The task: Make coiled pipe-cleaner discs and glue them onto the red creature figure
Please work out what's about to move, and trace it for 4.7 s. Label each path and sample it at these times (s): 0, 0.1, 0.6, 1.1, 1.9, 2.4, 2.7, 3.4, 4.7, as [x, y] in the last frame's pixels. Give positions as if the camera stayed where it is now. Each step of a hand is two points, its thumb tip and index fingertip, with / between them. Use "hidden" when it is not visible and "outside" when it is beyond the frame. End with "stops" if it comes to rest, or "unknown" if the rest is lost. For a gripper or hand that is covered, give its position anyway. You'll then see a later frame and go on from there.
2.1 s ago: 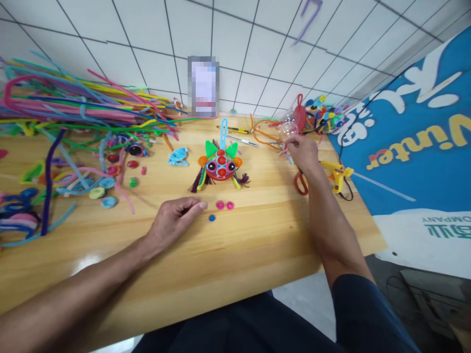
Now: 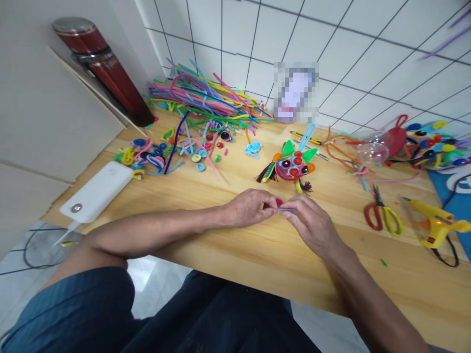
short light purple pipe cleaner: [286, 209] [288, 211] [288, 213] [289, 214] [288, 210] [285, 210] [284, 207] [279, 212] [275, 213]

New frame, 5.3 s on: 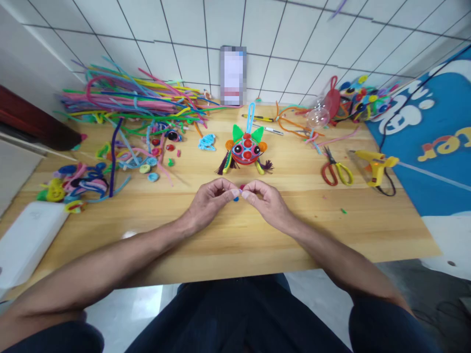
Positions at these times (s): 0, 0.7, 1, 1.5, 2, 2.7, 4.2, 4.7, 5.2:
short light purple pipe cleaner: [241, 191] [240, 192] [243, 191] [245, 194] [252, 200] [248, 198] [279, 149] stops
dark blue pipe cleaner: hidden hidden hidden hidden hidden hidden hidden [76, 139] [86, 138]
left hand: [241, 190]/[235, 194] [240, 193]/[236, 197] [240, 191]/[238, 191] [238, 196]/[236, 201] [240, 197]/[239, 198] [237, 190]/[235, 194] [94, 174]/[81, 178] [73, 152]/[70, 157] [82, 146]/[79, 153]
right hand: [242, 193]/[243, 196] [241, 195]/[244, 198] [243, 194]/[247, 198] [245, 197]/[246, 201] [239, 198]/[250, 204] [237, 192]/[242, 199] [289, 154]/[288, 153] [290, 154]/[289, 153] [287, 157]/[286, 155]

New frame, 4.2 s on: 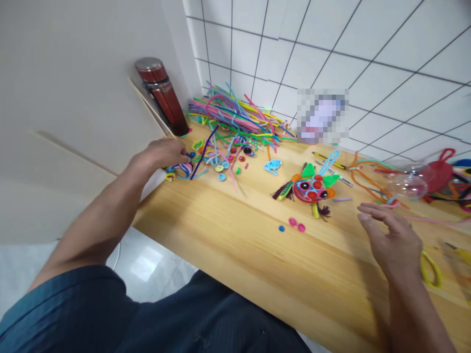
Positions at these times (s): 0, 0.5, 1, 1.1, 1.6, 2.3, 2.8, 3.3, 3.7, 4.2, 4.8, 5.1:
dark blue pipe cleaner: hidden [193, 134] [199, 135] [211, 137] [293, 231] [293, 239] [291, 270] [310, 256] [331, 271] [350, 251] [352, 240] [349, 229]
scissors with red and yellow handles: [428, 268] [428, 268] [428, 268] [428, 268] [428, 268] [428, 268] [428, 268] [428, 268] [428, 268] [412, 249] [437, 266] [423, 303]
left hand: [189, 159]/[182, 159] [187, 142]/[184, 144] [194, 140]/[191, 143] [206, 143]/[201, 148] [293, 230]/[283, 229] [302, 246]/[291, 240] [291, 270]/[283, 258] [295, 254]/[286, 245] [309, 277]/[301, 274] [335, 252]/[323, 248] [336, 245]/[320, 239] [335, 238]/[320, 233]
right hand: [361, 214]/[357, 210] [363, 215]/[359, 212] [358, 216]/[355, 213] [356, 216]/[353, 212] [301, 220]/[294, 215] [302, 245]/[299, 240] [300, 274]/[294, 271] [339, 261]/[329, 260] [362, 262]/[351, 258] [402, 253]/[410, 248] [419, 259]/[424, 248] [444, 315]/[378, 266]

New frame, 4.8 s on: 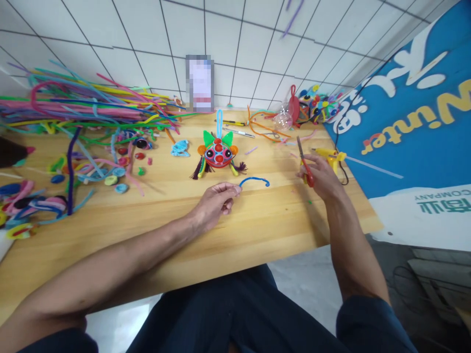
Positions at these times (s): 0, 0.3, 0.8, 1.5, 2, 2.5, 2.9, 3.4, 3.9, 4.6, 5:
dark blue pipe cleaner: [255, 178] [250, 172] [252, 178] [253, 180] [252, 180] [247, 175] [253, 176] [228, 198] [226, 191] [227, 194] [222, 186]
scissors with red and yellow handles: [305, 166] [294, 194] [274, 195] [297, 151] [292, 154] stops
left hand: [245, 189]/[239, 191] [243, 184]/[236, 187] [247, 188]/[242, 191] [246, 191]/[242, 193] [247, 190]/[242, 193] [241, 186]/[236, 188] [252, 192]/[244, 195] [228, 200]/[220, 206] [216, 201]/[213, 199] [215, 194]/[211, 195] [214, 192]/[211, 196]
right hand: [298, 167]/[300, 158] [303, 193]/[276, 187] [273, 193]/[259, 194] [293, 156]/[296, 148] [272, 165]/[269, 160] [271, 161]/[269, 166] [261, 177]/[253, 174] [231, 193]/[230, 196] [230, 190]/[228, 190] [223, 190]/[221, 188] [221, 191]/[228, 194]

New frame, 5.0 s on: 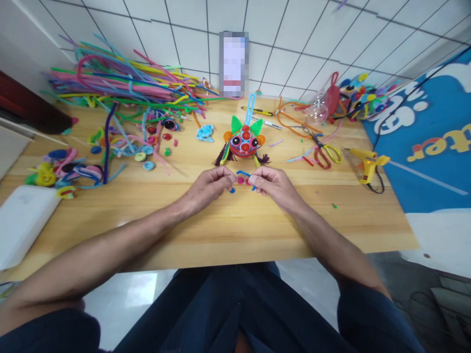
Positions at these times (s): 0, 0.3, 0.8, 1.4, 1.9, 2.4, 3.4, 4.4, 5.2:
dark blue pipe cleaner: [246, 176] [246, 182] [242, 182] [239, 182] [238, 177] [232, 179] [235, 184] [230, 176] [234, 183]
left hand: [238, 180]/[233, 184] [238, 183]/[233, 184] [241, 180]/[233, 181] [235, 185]/[233, 188] [236, 175]/[232, 178] [232, 173]/[228, 178] [237, 179]/[229, 180] [234, 169]/[231, 173] [237, 178]/[230, 178]
right hand: [246, 180]/[250, 184] [249, 178]/[249, 185] [240, 183]/[245, 187] [244, 183]/[246, 187] [237, 181]/[243, 186] [231, 183]/[237, 188] [230, 186]/[238, 190] [227, 184]/[235, 188] [230, 182]/[238, 187]

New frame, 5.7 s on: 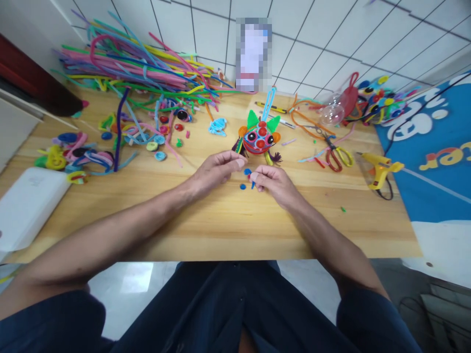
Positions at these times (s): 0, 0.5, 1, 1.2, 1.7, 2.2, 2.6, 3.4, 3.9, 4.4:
dark blue pipe cleaner: [248, 174] [247, 174] [247, 177] [248, 174] [248, 177] [250, 176] [249, 175] [250, 179] [252, 180] [275, 179]
left hand: [250, 166]/[245, 168] [249, 168]/[243, 172] [249, 174]/[244, 175] [248, 171]/[246, 173] [246, 174]/[244, 178] [251, 178]/[246, 178] [249, 173]/[245, 176] [253, 178]/[247, 178] [255, 180]/[247, 181] [274, 179]/[265, 181]
right hand: [247, 175]/[252, 184] [247, 176]/[251, 183] [246, 179]/[249, 185] [248, 178]/[252, 184] [249, 179]/[251, 184] [251, 178]/[252, 183] [254, 176]/[256, 182] [253, 179]/[255, 184] [257, 180]/[256, 184] [335, 159]/[335, 161]

